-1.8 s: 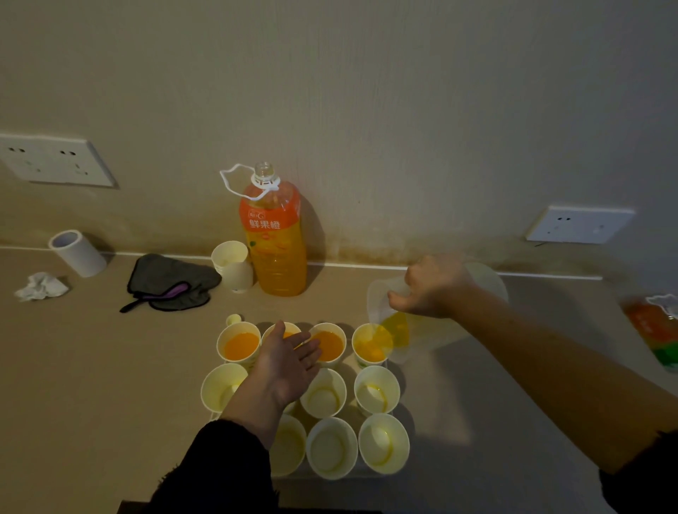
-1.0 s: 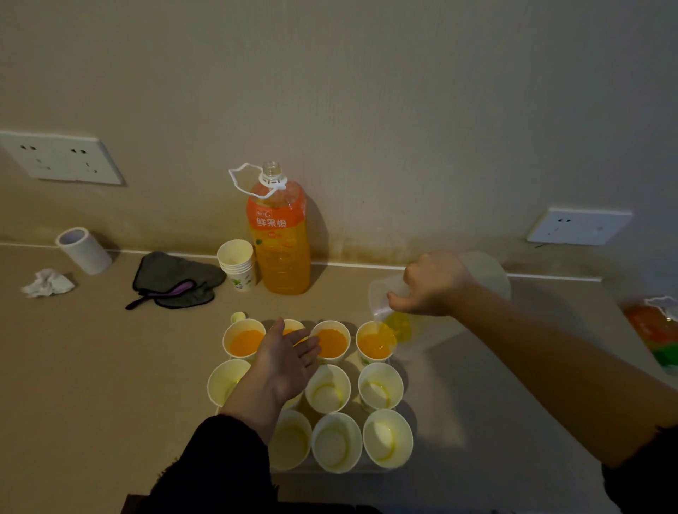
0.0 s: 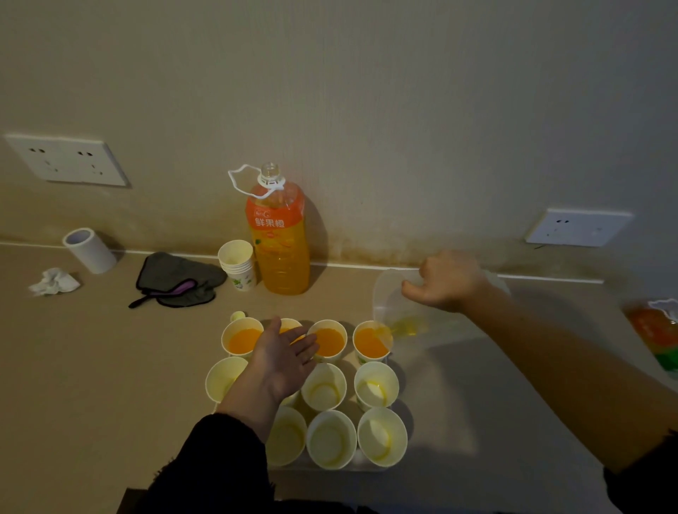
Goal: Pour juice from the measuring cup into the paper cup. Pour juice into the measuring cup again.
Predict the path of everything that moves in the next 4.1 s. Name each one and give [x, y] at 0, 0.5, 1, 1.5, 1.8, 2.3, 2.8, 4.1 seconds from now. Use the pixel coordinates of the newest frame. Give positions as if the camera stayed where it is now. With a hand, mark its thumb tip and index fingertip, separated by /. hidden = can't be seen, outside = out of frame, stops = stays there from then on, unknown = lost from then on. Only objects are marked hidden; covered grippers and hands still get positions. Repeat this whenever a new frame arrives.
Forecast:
translucent plastic measuring cup: [438, 308] [416, 296] [382, 289] [370, 285] [367, 282] [371, 290] [380, 256] [377, 268]
left hand: [283, 316]/[311, 329] [270, 313]/[299, 328] [237, 312]/[271, 324] [231, 315]/[265, 325] [231, 312]/[266, 323] [238, 294]/[270, 307] [226, 264]/[265, 276] [241, 236]/[256, 257]
right hand: [398, 275]/[431, 282] [388, 261]/[427, 271] [331, 276]/[366, 273] [310, 295]/[348, 284] [301, 301]/[337, 287] [323, 279]/[367, 273] [399, 223]/[422, 245] [318, 188]/[330, 171]

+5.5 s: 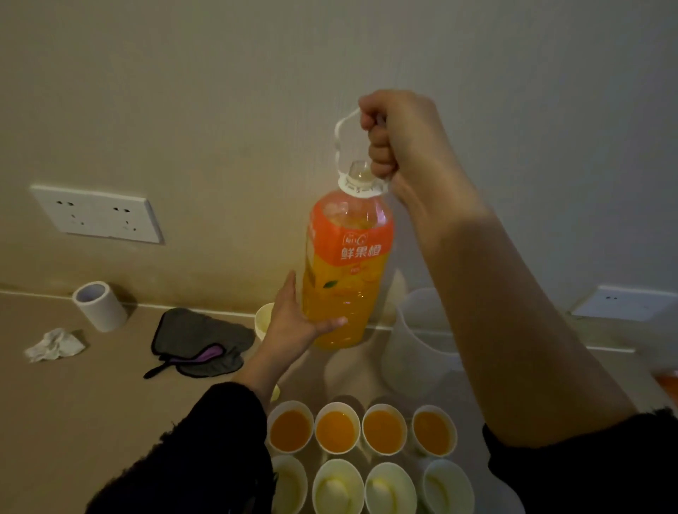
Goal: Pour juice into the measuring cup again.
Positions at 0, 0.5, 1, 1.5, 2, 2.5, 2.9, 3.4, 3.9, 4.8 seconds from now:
large orange juice bottle: [345, 265] [354, 277] [352, 289] [341, 311] [326, 324] stops
left hand: [356, 316]/[301, 266] [379, 313]/[320, 247] [378, 320]/[345, 254] [350, 346]/[342, 268] [331, 354]/[342, 280] [324, 350]/[340, 280] stops
right hand: [364, 118]/[373, 125] [381, 103]/[403, 115] [376, 256]/[391, 204] [383, 308]/[403, 266] [383, 325]/[403, 291] [381, 326]/[399, 295] stops

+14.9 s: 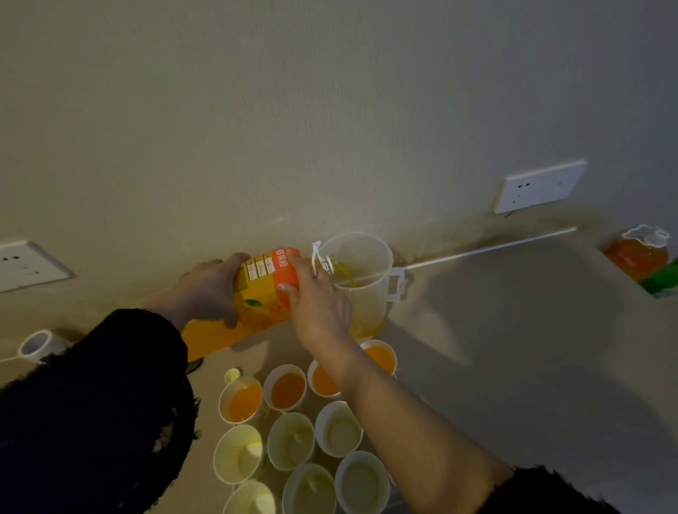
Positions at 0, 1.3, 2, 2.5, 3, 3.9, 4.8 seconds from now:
large orange juice bottle: [235, 295] [234, 294] [235, 293] [234, 292] [233, 291] [234, 293] [243, 279]
left hand: [237, 330]/[246, 255] [235, 328]/[246, 255] [237, 326]/[245, 254] [237, 328]/[246, 255] [236, 328]/[247, 255] [238, 328]/[246, 254] [251, 308]/[219, 251]
right hand: [283, 279]/[295, 249] [283, 277]/[294, 249] [283, 277]/[295, 247] [284, 277]/[295, 248] [284, 277]/[296, 248] [285, 278]/[296, 250] [229, 160]/[216, 132]

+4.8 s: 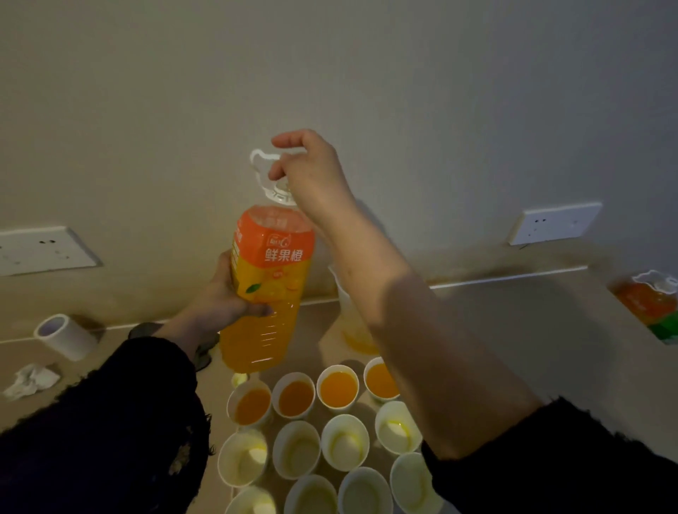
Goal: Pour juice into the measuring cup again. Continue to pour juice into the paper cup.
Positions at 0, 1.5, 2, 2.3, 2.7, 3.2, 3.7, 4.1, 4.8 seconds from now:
translucent plastic measuring cup: [356, 313] [356, 313] [356, 313] [378, 302] [379, 300] [390, 281] [375, 301] [316, 337] [279, 378]
large orange juice bottle: [267, 284] [277, 302] stops
left hand: [274, 313]/[248, 254] [229, 297]/[211, 297] [234, 316]/[252, 322] [237, 335]/[259, 340] [235, 352]/[257, 354] [224, 361]/[251, 360] [225, 377]/[254, 377] [186, 402]/[216, 394] [172, 443]/[207, 436]
right hand: [279, 172]/[271, 145] [242, 266]/[236, 260] [394, 265]/[398, 274] [401, 272]/[399, 279] [409, 277]/[402, 279] [417, 249]/[411, 265] [385, 244]/[401, 262] [322, 281]/[356, 296] [271, 335]/[306, 337]

